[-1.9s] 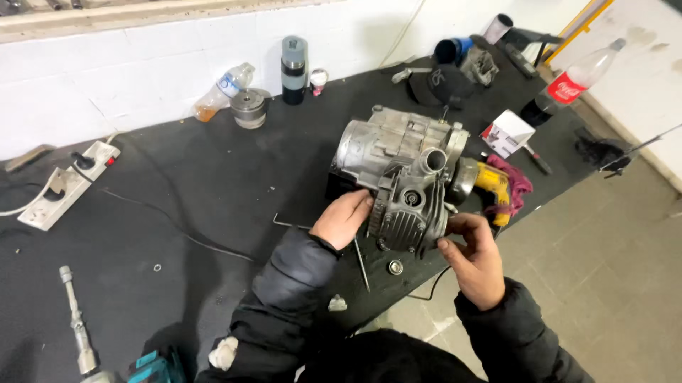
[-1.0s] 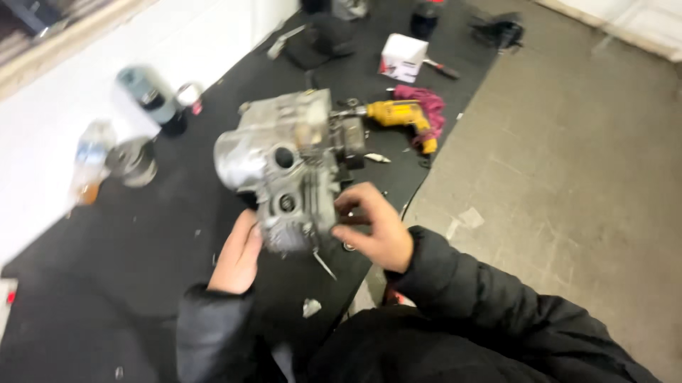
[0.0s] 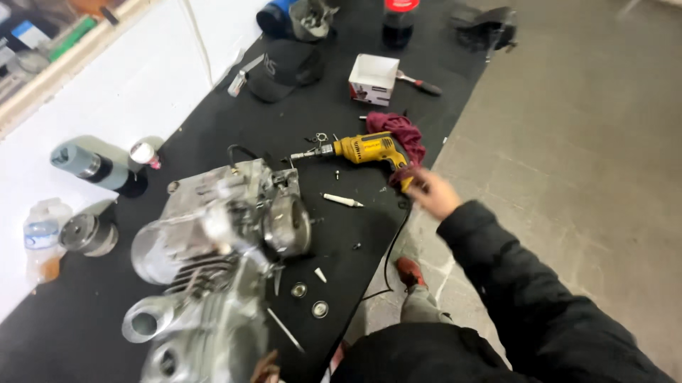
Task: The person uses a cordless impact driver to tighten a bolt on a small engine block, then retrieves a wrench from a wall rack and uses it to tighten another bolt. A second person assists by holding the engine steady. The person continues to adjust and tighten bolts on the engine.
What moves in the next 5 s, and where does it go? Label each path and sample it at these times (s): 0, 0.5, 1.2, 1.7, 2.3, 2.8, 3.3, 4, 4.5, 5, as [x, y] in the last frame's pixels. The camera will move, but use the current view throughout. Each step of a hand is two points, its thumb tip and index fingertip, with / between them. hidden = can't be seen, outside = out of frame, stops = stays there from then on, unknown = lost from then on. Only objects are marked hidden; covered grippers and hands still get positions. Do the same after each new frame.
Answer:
magenta rag: [401, 136] [410, 122] [423, 131] [403, 120] [399, 133] stops
left hand: [278, 376]/[273, 360] [401, 263]/[393, 246] [412, 145]/[408, 152] [415, 208]/[416, 203] [414, 283]/[404, 276] [409, 376]/[397, 365] outside unknown
right hand: [410, 190]/[409, 173] [438, 108]/[435, 108] [426, 143]/[416, 121] [407, 108]/[414, 97] [383, 139]/[378, 136] [407, 313]/[399, 311] outside outside outside outside

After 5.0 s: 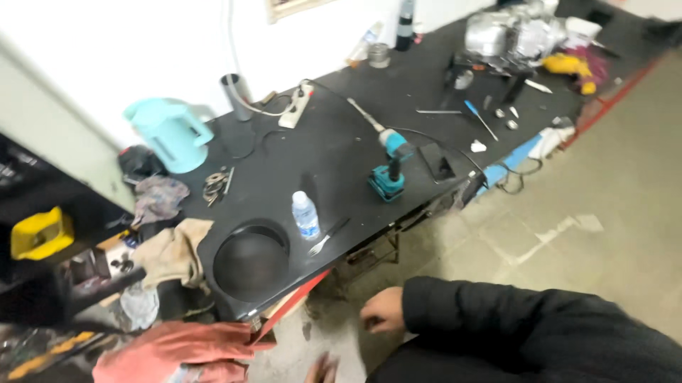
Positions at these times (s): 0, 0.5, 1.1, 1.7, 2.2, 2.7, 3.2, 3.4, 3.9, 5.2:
teal cordless impact driver: [392, 162] [384, 157] [367, 132] [417, 141] [419, 99] [423, 76] stops
right hand: [375, 334]/[371, 327] [471, 258]/[466, 253] [530, 140]/[521, 140] [528, 55]/[500, 74] [562, 51]/[554, 50] [540, 52]/[555, 29] [541, 54]/[555, 32] [542, 53]/[555, 32] [534, 50]/[552, 26] [529, 46]/[549, 23]

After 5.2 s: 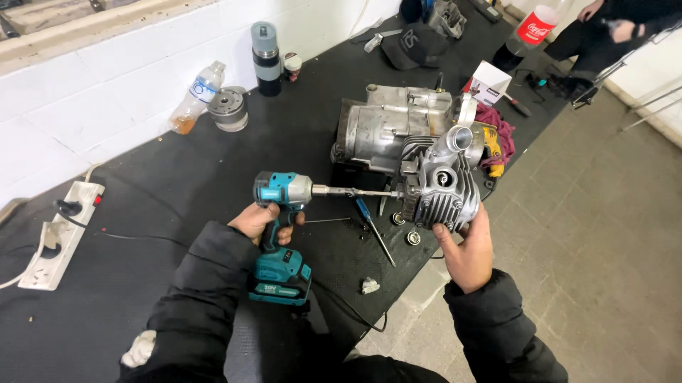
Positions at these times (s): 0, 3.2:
teal cordless impact driver: [281, 213] [198, 371]
right hand: [436, 226]/[465, 190] [494, 309]/[482, 300]

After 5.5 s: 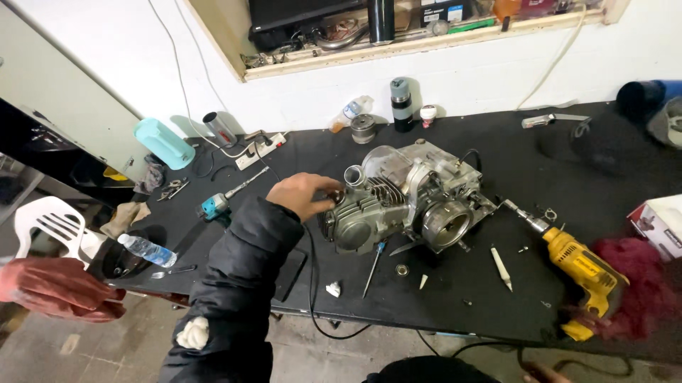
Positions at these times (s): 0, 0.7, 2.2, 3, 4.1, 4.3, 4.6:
round metal valve cap: hidden [341, 197] [313, 264] [317, 214] [314, 202] [315, 196] [316, 194]
left hand: [331, 206]/[341, 186] [337, 208]/[354, 190] [299, 262]/[311, 252] [334, 214]/[332, 197] [329, 200]/[331, 190] stops
right hand: [522, 374]/[523, 360] [515, 355]/[521, 342] [440, 220]/[465, 199] [431, 236]/[467, 198] [426, 244]/[453, 201] stops

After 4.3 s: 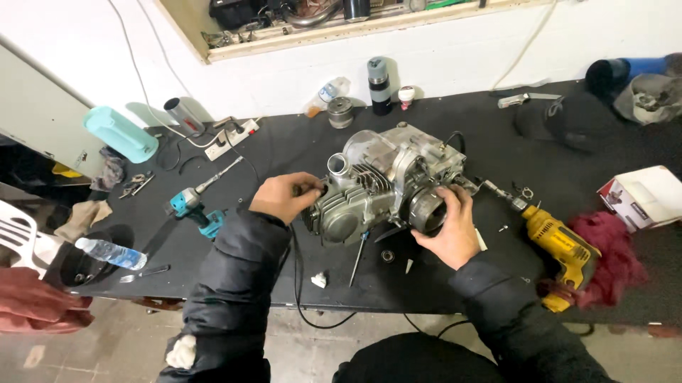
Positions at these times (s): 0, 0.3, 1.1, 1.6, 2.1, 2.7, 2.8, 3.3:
left hand: [317, 192]/[317, 183] [317, 194]/[321, 185] [320, 193]/[321, 185] [325, 192]/[317, 188] [320, 193]/[309, 189] [274, 208]/[267, 200] [273, 237]/[268, 232] [365, 298]/[372, 286]
right hand: [415, 233]/[442, 188] [416, 233]/[442, 187] [418, 233]/[447, 187] [418, 233]/[447, 187] [419, 234]/[447, 190] [420, 236]/[445, 191] [420, 236]/[446, 191] [473, 238]/[497, 195]

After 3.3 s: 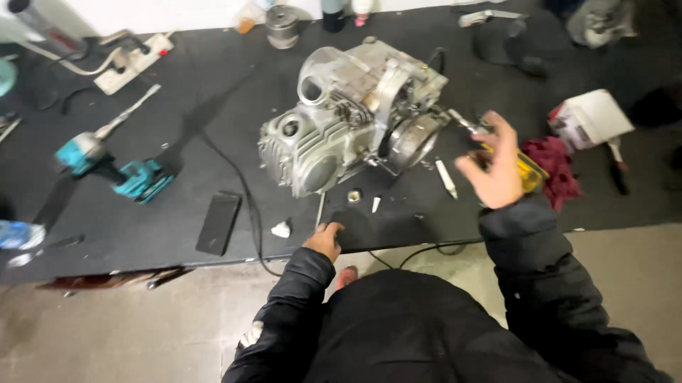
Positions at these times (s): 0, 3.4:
left hand: [335, 241]/[341, 228] [265, 313]/[270, 305]
right hand: [457, 171]/[485, 123] [401, 174]/[399, 169]

